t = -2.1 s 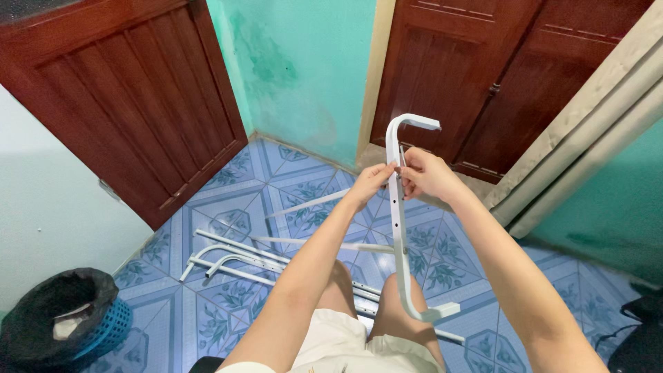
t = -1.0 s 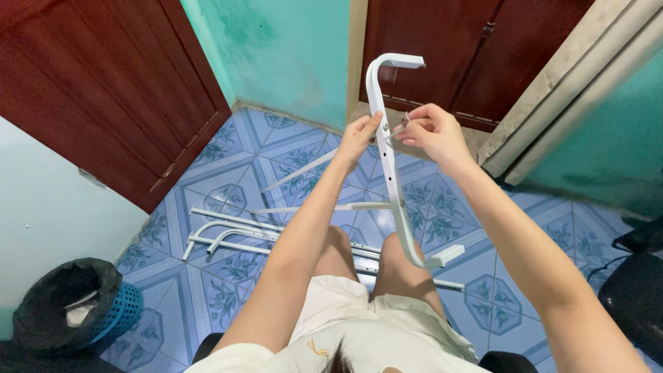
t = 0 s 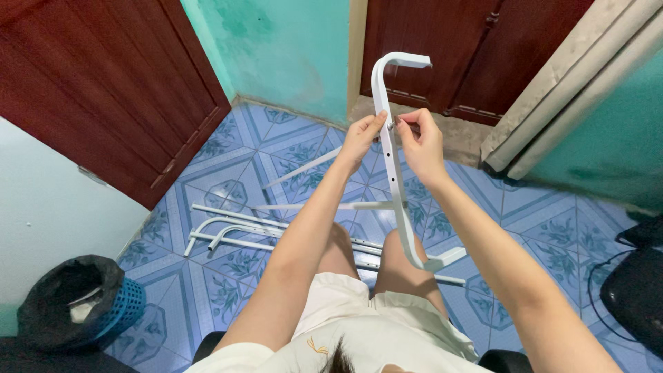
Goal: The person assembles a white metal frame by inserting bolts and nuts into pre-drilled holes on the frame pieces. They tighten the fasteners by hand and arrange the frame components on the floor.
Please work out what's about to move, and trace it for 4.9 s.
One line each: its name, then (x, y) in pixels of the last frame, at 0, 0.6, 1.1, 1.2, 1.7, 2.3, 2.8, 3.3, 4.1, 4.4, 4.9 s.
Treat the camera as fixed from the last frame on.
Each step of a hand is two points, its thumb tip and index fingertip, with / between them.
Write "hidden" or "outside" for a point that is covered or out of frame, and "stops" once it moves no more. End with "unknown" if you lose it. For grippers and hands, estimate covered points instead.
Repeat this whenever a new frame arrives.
small metal hex key: (400, 123) (401, 131) (401, 133) (401, 133) (401, 135) (411, 121) hidden hidden (416, 115) (409, 107) (410, 123)
right hand: (400, 122)/(402, 122) (398, 128)/(403, 131) (398, 129)/(404, 132) (397, 128)/(402, 132) (405, 130)/(407, 135) (402, 124)/(402, 131) (396, 139)/(388, 125) (388, 133)/(391, 135) (413, 137)/(408, 134) (402, 143)/(406, 129) (422, 125)/(422, 115)

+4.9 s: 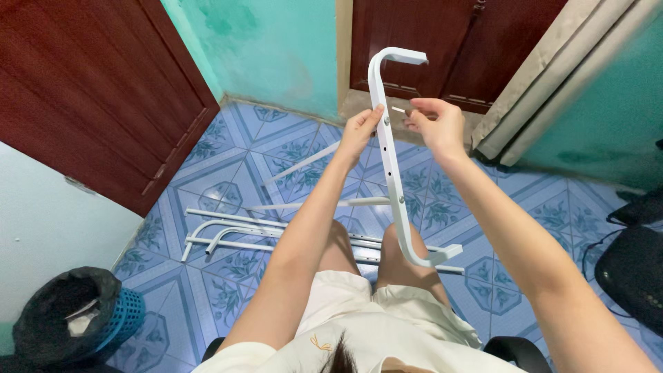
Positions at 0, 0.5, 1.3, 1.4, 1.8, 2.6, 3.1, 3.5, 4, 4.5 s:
small metal hex key: (401, 111) (404, 119) hidden hidden hidden (403, 127) (402, 124) (399, 128) stops
left hand: (379, 109)/(384, 125) (381, 111)/(384, 128) (381, 112)/(384, 130) (382, 114)/(386, 130) (383, 116)/(387, 133) (383, 117)/(383, 134) stops
right hand: (413, 113)/(413, 102) (403, 119)/(408, 122) (399, 125)/(401, 127) (398, 128)/(405, 127) (399, 118)/(402, 128) (403, 107)/(412, 123) (405, 110)/(413, 124) (396, 117)/(408, 132) (402, 138)/(419, 128) (407, 127)/(411, 142)

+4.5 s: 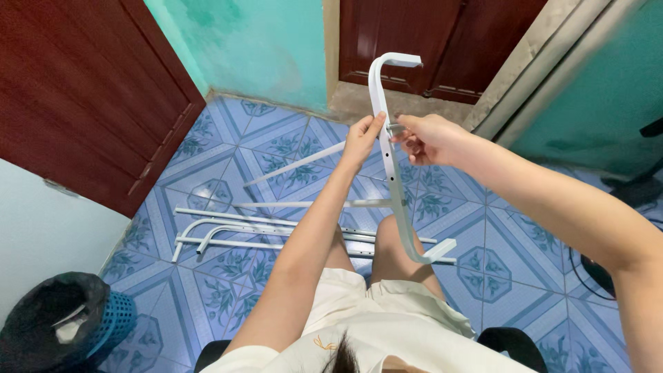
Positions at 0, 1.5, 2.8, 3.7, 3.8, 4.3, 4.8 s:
right hand: (403, 122)/(408, 138) (405, 122)/(415, 136) (417, 128)/(409, 121) (392, 119)/(408, 133) (395, 128)/(410, 129) (397, 118)/(409, 144) (412, 131)/(412, 128)

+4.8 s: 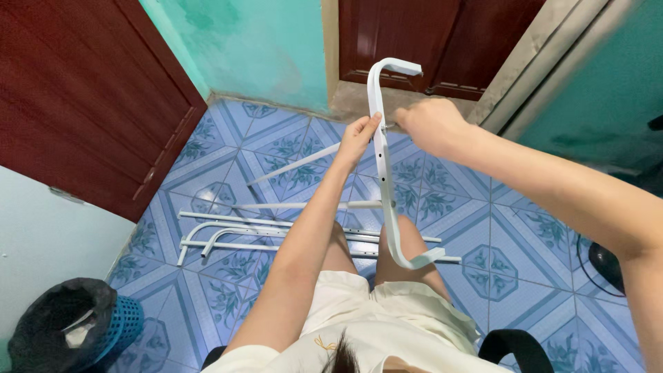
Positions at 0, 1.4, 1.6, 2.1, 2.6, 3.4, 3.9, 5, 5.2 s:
right hand: (413, 126)/(413, 124) (391, 126)/(399, 128) (388, 125)/(397, 124) (395, 126)/(398, 134) (399, 132)/(402, 127) (388, 127)/(406, 139) (382, 128)/(395, 136) (390, 132)/(398, 132) (390, 133)/(395, 127)

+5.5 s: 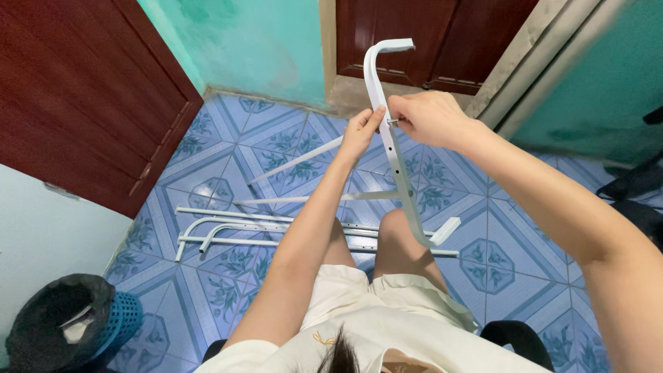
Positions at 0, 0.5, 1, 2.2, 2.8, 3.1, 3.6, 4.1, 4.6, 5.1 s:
white curved metal frame piece: (394, 157) (393, 157) (390, 157) (430, 150) (423, 187) (422, 182) (419, 188) (418, 180) (399, 119) (363, 41)
straight white metal rod: (307, 156) (308, 155) (306, 156) (319, 155) (290, 189) (286, 187) (288, 188) (295, 182) (300, 138) (300, 138)
small metal hex key: hidden (419, 140) hidden hidden (432, 187) (428, 183) (426, 188) (424, 179) (410, 134) (384, 54)
silver bolt: (392, 121) (420, 151) hidden hidden hidden hidden hidden hidden hidden hidden
left hand: (381, 110)/(382, 126) (378, 107)/(381, 123) (378, 110)/(379, 127) (398, 157)/(401, 150) (383, 212)/(386, 208) (381, 216)/(384, 210) (381, 219)/(385, 212) (386, 203)/(378, 209) (399, 147)/(397, 144) (366, 61)/(364, 81)
right hand: (402, 123)/(403, 116) (426, 141)/(428, 132) (380, 167)/(397, 164) (428, 160)/(427, 159) (418, 192)/(422, 197) (416, 189)/(417, 190) (414, 194)/(416, 196) (413, 184)/(415, 189) (395, 112)/(398, 119) (391, 39)/(385, 48)

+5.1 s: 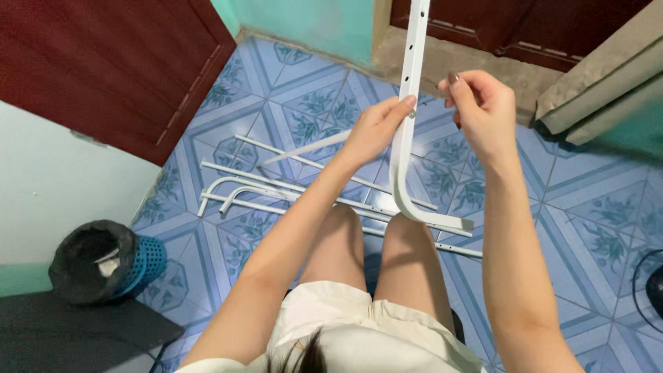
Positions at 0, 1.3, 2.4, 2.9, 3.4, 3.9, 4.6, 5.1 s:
white curved metal frame piece: (410, 64) (361, 62) (234, 27) (161, 63) (166, 71) (212, 65) (334, 46) (380, 47)
small metal hex key: (439, 97) hidden hidden hidden hidden hidden (402, 110) (418, 90)
silver bolt: hidden (361, 125) (58, 252) outside outside hidden hidden hidden
left hand: (410, 100)/(405, 122) (348, 129)/(343, 106) (40, 269)/(55, 268) outside outside (114, 201)/(135, 201) (377, 112)/(355, 115) (421, 114)/(401, 93)
right hand: (453, 77)/(441, 86) (371, 126)/(372, 124) (216, 58)/(242, 75) (155, 121)/(180, 127) (163, 127)/(185, 132) (202, 121)/(222, 127) (420, 74)/(396, 62) (447, 76)/(442, 58)

